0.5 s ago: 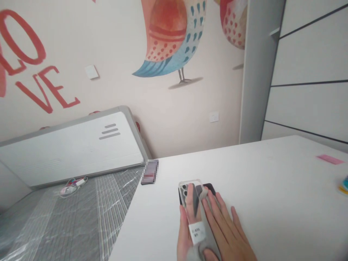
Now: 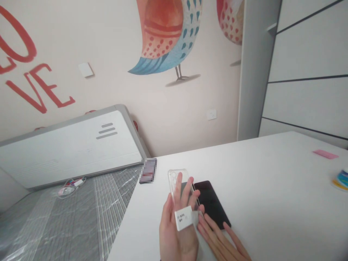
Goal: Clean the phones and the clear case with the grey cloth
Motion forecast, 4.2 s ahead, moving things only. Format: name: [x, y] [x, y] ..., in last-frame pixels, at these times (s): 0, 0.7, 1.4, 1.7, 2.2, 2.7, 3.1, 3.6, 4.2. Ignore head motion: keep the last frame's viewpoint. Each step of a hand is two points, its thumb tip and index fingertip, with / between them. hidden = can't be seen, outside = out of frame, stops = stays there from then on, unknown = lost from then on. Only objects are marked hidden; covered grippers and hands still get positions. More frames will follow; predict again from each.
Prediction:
clear phone case: [183, 210] [207, 225] [201, 216] [217, 230] [211, 221] [190, 194] [183, 175] stops
grey cloth: [204, 233] [204, 227] [210, 248] outside outside [254, 228] [239, 185] stops
lilac-backed smartphone: [212, 204] [212, 204] [212, 204] [212, 204] [212, 204] [212, 204] [212, 204] [192, 205] [191, 207]
left hand: [174, 192]/[179, 178] [189, 209]/[202, 190] [179, 192]/[191, 183] [194, 203]/[209, 192] [196, 204]/[203, 192] [169, 169]/[180, 160] [168, 161]/[178, 156] [170, 164]/[180, 159] [168, 164]/[179, 160]

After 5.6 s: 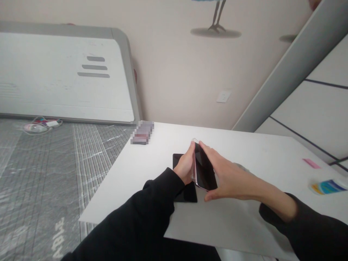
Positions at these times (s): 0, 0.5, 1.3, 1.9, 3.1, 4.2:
clear phone case: [195, 161] [204, 163] [196, 164] [208, 178] [211, 155] [201, 140]
lilac-backed smartphone: [205, 167] [221, 153] [204, 163] [209, 177] [211, 155] [201, 139]
left hand: [193, 141]/[212, 150] [193, 143]/[209, 146] [191, 140]/[213, 145] [207, 146]/[229, 169] [217, 165]/[217, 156] [206, 153]/[199, 143]
right hand: [200, 194]/[196, 140] [231, 143]/[208, 136] [197, 185]/[195, 143] [210, 148]/[205, 148] [226, 137]/[216, 144] [204, 153]/[200, 150]

